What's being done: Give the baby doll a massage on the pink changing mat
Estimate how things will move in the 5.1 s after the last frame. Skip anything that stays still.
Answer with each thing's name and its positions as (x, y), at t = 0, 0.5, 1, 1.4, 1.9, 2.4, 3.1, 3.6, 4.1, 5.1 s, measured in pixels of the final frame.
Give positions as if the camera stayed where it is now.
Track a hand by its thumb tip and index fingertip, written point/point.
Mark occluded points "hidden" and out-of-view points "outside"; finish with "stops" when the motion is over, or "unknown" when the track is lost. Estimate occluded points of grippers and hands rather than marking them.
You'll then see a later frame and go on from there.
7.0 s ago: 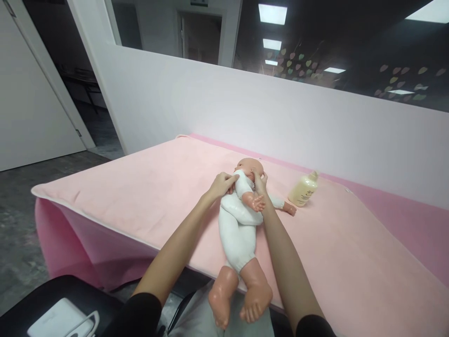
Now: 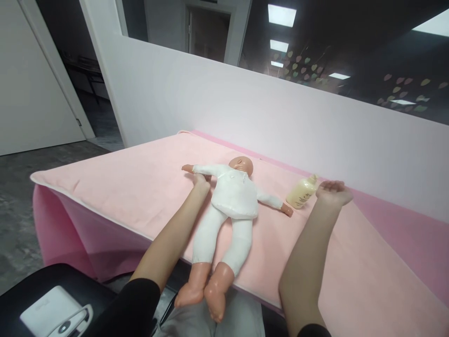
right hand: (339, 185)/(341, 185) (264, 183)/(265, 177) (240, 207)/(241, 192) (238, 216)/(241, 201) (245, 202)/(242, 202) (240, 196)/(240, 191) (238, 193)/(239, 188) stops

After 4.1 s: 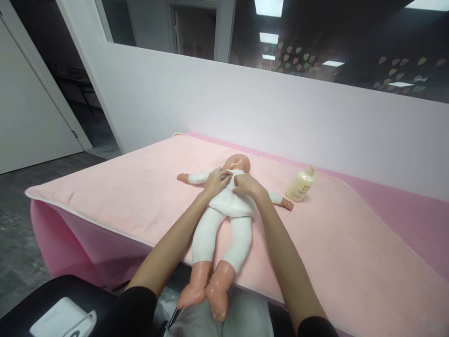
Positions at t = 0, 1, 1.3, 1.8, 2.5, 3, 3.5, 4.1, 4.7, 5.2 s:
right hand: (235, 190)/(236, 187) (236, 190)/(234, 187) (235, 189)/(234, 187) (238, 180)/(240, 176) (238, 178)/(243, 181) stops

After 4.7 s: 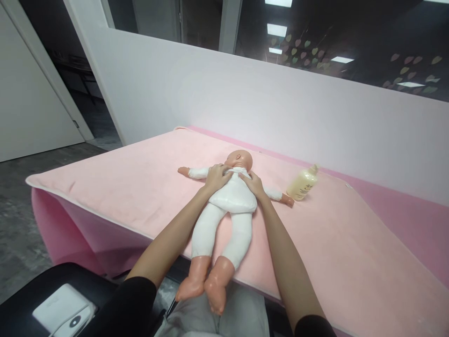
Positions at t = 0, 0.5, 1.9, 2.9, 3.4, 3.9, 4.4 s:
left hand: (232, 172)/(232, 169) (232, 172)/(232, 169) (232, 172)/(233, 169) (232, 172)/(232, 169) (232, 172)/(233, 169) (230, 170)/(221, 176) (230, 173)/(217, 175)
right hand: (240, 174)/(244, 177) (239, 174)/(244, 177) (239, 174)/(244, 178) (239, 174)/(244, 178) (275, 162)/(275, 164) (273, 173)/(274, 174) (251, 176)/(253, 177)

